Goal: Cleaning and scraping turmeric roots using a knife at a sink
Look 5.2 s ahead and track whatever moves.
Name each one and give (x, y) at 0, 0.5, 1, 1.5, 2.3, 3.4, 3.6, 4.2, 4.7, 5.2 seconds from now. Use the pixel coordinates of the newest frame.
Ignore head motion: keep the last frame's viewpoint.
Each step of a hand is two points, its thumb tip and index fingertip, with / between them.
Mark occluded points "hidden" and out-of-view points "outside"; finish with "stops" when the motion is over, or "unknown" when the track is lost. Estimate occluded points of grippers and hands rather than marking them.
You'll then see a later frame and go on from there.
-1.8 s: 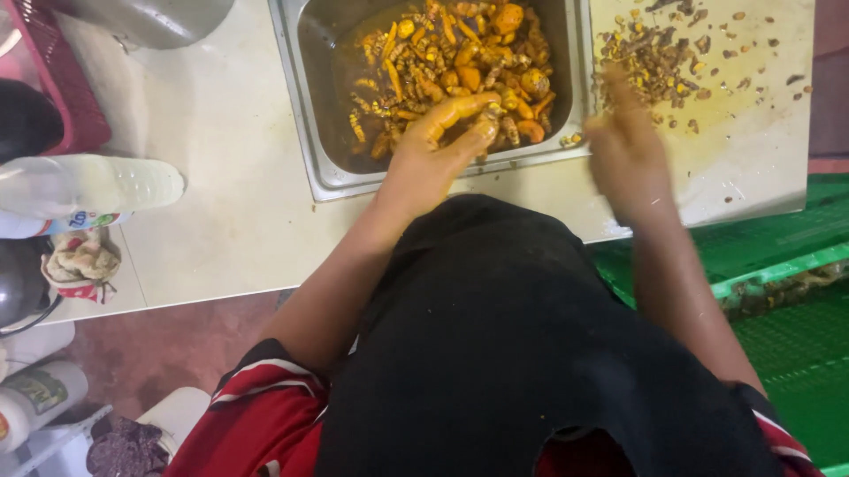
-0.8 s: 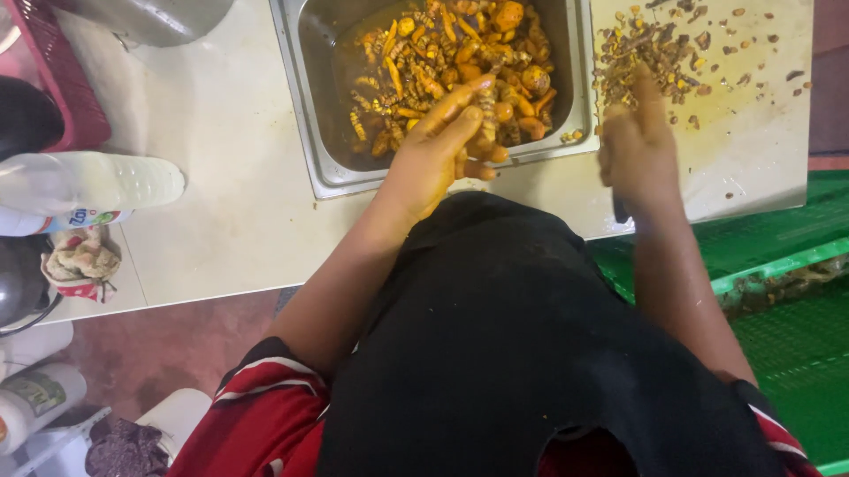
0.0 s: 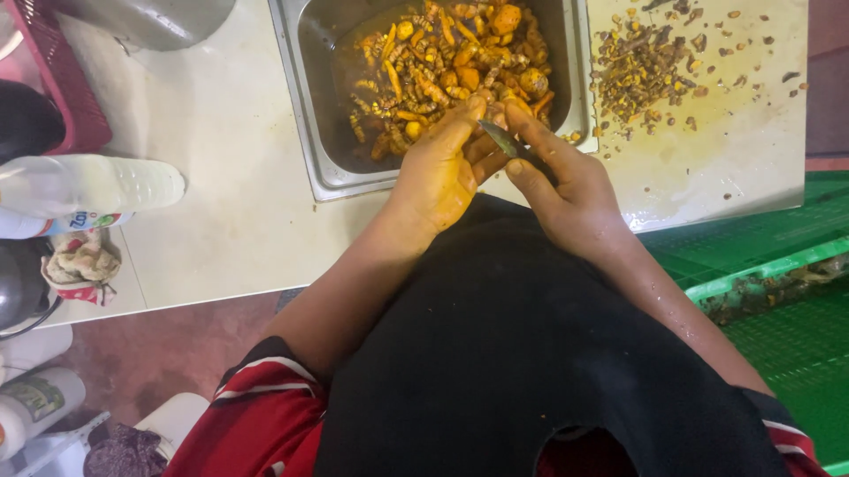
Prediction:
small dark-handled knife: (517, 151) (513, 149) (505, 151) (503, 149) (562, 131) (521, 151) (522, 150) (533, 150) (628, 166) (610, 168)
ridged turmeric root: (495, 115) (496, 113) (488, 117) (482, 126) (495, 115) (485, 113) (486, 113) (497, 105) (403, 57) hidden
left hand: (477, 104)/(489, 100) (478, 102)/(485, 95) (481, 100)/(494, 102) (471, 112)/(481, 121) (489, 111)/(488, 105) (497, 113)/(490, 100) (496, 117)/(491, 103) (508, 126)/(500, 77) (413, 75)/(396, 39) (434, 148)/(430, 117)
right hand: (514, 165)/(515, 111) (512, 165)/(515, 112) (505, 164)/(502, 114) (507, 164)/(498, 125) (555, 147)/(555, 112) (530, 160)/(526, 109) (535, 159)/(527, 112) (540, 167)/(529, 111) (624, 128)/(637, 66) (611, 146)/(626, 122)

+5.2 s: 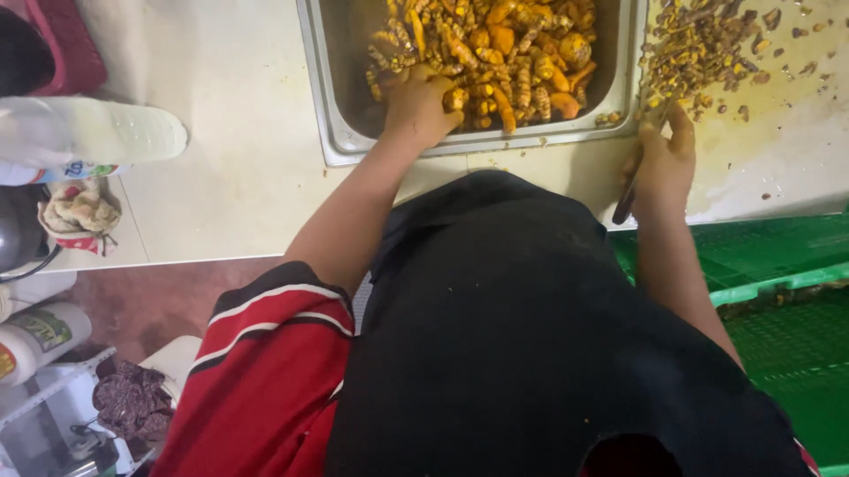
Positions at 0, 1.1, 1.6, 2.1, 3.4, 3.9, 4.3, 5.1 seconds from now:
small dark-handled knife: (645, 152) (653, 152) (656, 145) (578, 118) (624, 133) (630, 103) (573, 121) (648, 144)
knobby turmeric root: hidden hidden (492, 65) (550, 92) (564, 103) (557, 90) (553, 97) (549, 86)
left hand: (455, 113)/(453, 78) (426, 109)/(417, 106) (482, 75)/(486, 53) (555, 114)/(550, 78) (554, 117)/(550, 87) (542, 99)/(555, 79) (544, 101)/(558, 110) (533, 87)/(563, 86)
right hand: (651, 128)/(672, 101) (653, 131)/(656, 113) (662, 124)/(690, 96) (582, 141)/(593, 68) (637, 111)/(652, 48) (630, 125)/(643, 48) (578, 146)/(574, 81) (649, 106)/(652, 47)

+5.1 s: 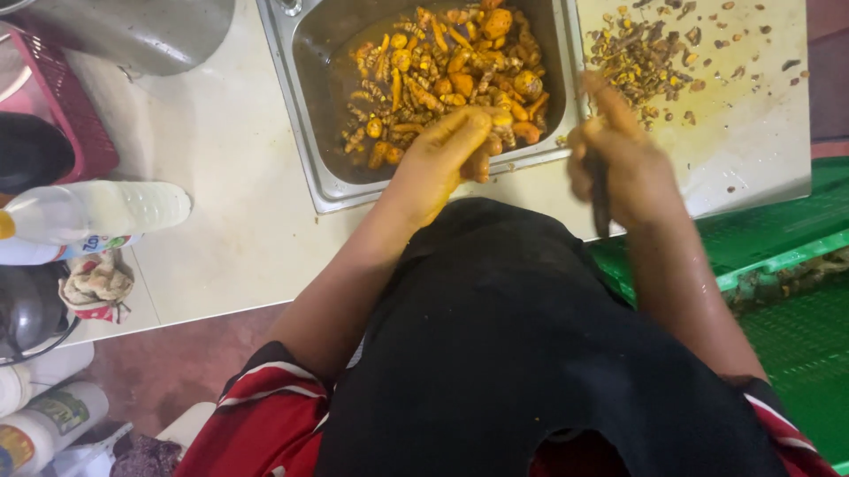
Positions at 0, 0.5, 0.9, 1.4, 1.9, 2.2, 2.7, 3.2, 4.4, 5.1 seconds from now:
small dark-handled knife: (594, 159) (566, 124) (514, 160) (515, 164) (513, 161) (514, 156) (525, 144) (610, 117) (595, 121) (524, 161)
knobby turmeric root: (497, 122) (492, 120) (493, 118) (497, 126) (497, 125) (500, 123) (509, 139) (495, 133) (494, 133) (498, 138)
left hand: (484, 125)/(510, 120) (485, 128)/(497, 125) (488, 131)/(493, 94) (491, 140)/(495, 106) (488, 138)/(493, 112) (497, 136)/(492, 105) (513, 150)/(510, 122) (497, 144)/(499, 119) (491, 144)/(497, 109) (496, 153)/(496, 119)
right hand: (585, 127)/(581, 79) (565, 142)/(566, 79) (522, 180)/(512, 120) (523, 182)/(512, 123) (519, 181)/(512, 126) (527, 176)/(517, 129) (537, 160)/(529, 123) (595, 122)/(613, 62) (588, 144)/(589, 79) (532, 180)/(526, 133)

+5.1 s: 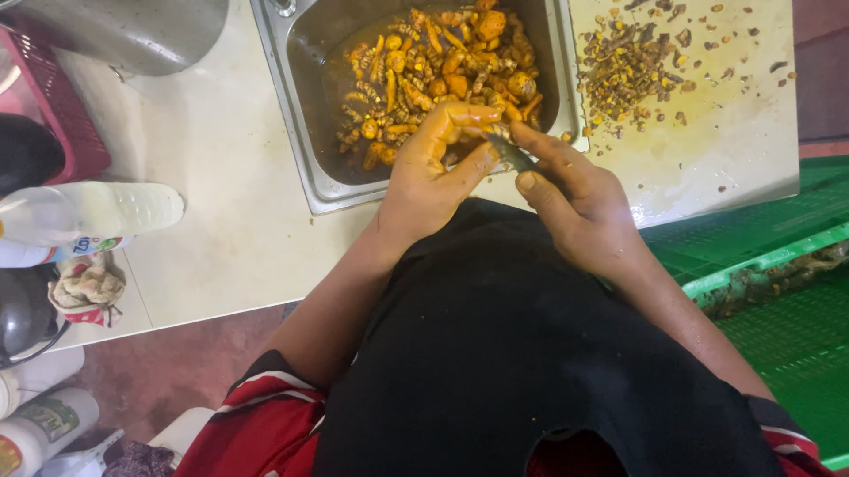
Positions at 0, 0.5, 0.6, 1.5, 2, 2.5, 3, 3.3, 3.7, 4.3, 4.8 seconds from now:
small dark-handled knife: (520, 159) (627, 138) (619, 142) (578, 169) (583, 157) (588, 154) (589, 155) (589, 156) (589, 154) (538, 145) (538, 148)
knobby turmeric root: (494, 136) (475, 121) (489, 116) hidden hidden hidden hidden hidden hidden hidden hidden
small turmeric root: hidden hidden hidden hidden hidden hidden hidden hidden hidden (461, 130) (478, 117)
left hand: (492, 151)/(492, 117) (474, 132)/(485, 120) (478, 130)/(492, 126) (389, 147)/(382, 142) (381, 153)/(371, 143) (407, 164)/(393, 169) (399, 153)/(394, 165) (396, 136)/(389, 137) (419, 134)/(410, 134) (465, 144)/(458, 122) (477, 117)/(477, 106)
right hand: (527, 178)/(522, 131) (631, 101)/(646, 58) (607, 114)/(639, 60) (562, 157)/(571, 135) (566, 152)/(567, 143) (572, 149)/(568, 143) (571, 151)/(568, 143) (570, 150)/(567, 143) (569, 150)/(565, 144) (523, 142)/(520, 116) (515, 118)/(524, 103)

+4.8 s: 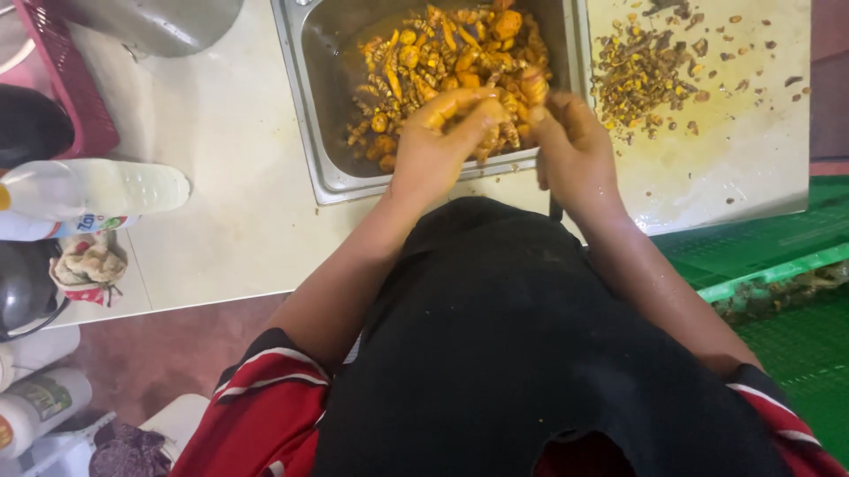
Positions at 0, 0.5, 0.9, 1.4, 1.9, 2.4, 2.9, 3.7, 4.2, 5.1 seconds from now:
small dark-handled knife: (552, 146) (522, 144) (514, 151) (510, 144) (631, 137) (500, 143) (620, 157) (598, 163) stops
small turmeric root: (494, 111) (499, 122) (489, 114) (488, 114) (468, 116) (478, 131) hidden hidden hidden hidden
left hand: (493, 112)/(493, 100) (507, 117)/(513, 85) (485, 94)/(497, 96) (489, 107)/(503, 102) (456, 97)/(481, 119) (484, 128)/(485, 135) (415, 131)/(406, 131) (460, 97)/(470, 90) (485, 125)/(472, 89) (401, 135)/(416, 102)
right hand: (531, 114)/(540, 100) (532, 152)/(508, 121) (518, 163)/(521, 104) (516, 156)/(510, 113) (627, 108)/(644, 60) (534, 152)/(520, 104) (628, 124)/(633, 100) (613, 128)/(599, 123) (609, 130)/(596, 123) (608, 128)/(595, 134)

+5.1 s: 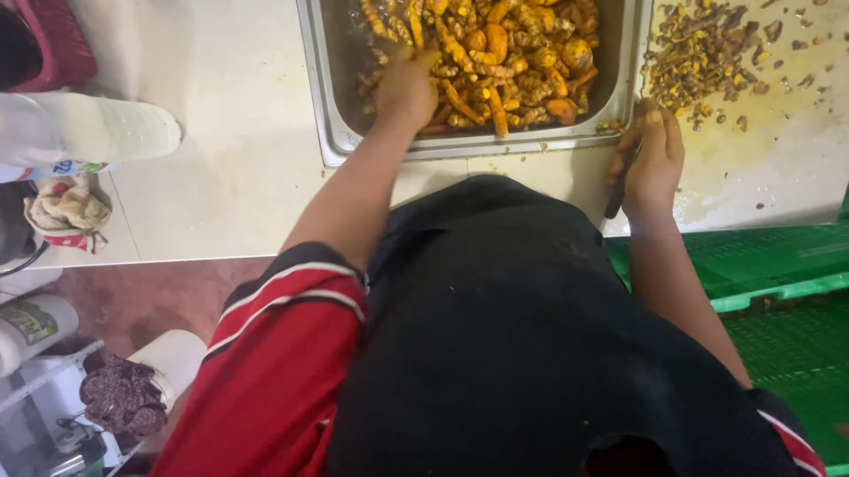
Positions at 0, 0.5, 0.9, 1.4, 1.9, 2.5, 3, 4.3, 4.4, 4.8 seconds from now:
small dark-handled knife: (633, 152) (635, 153) (636, 150) (638, 145) (636, 146) (550, 101) (552, 108) (598, 98) (570, 104) (556, 122)
slender turmeric root: hidden hidden hidden hidden hidden (524, 59) (533, 64) (541, 84) (532, 81) (535, 80)
left hand: (419, 91)/(439, 54) (380, 46)/outside (421, 103)/(410, 94) (419, 62)/(425, 42) (409, 36)/(423, 31) (512, 46)/(523, 55) (524, 55)/(529, 94) (524, 90)/(538, 74) (529, 97)/(543, 70) (532, 95)/(547, 64)
right hand: (655, 114)/(638, 118) (657, 116)/(639, 108) (655, 115)/(639, 111) (659, 109)/(637, 103) (657, 110)/(642, 97) (548, 120)/(559, 50) (553, 135)/(558, 71) (598, 112)/(604, 53) (577, 135)/(571, 72) (560, 143)/(556, 79)

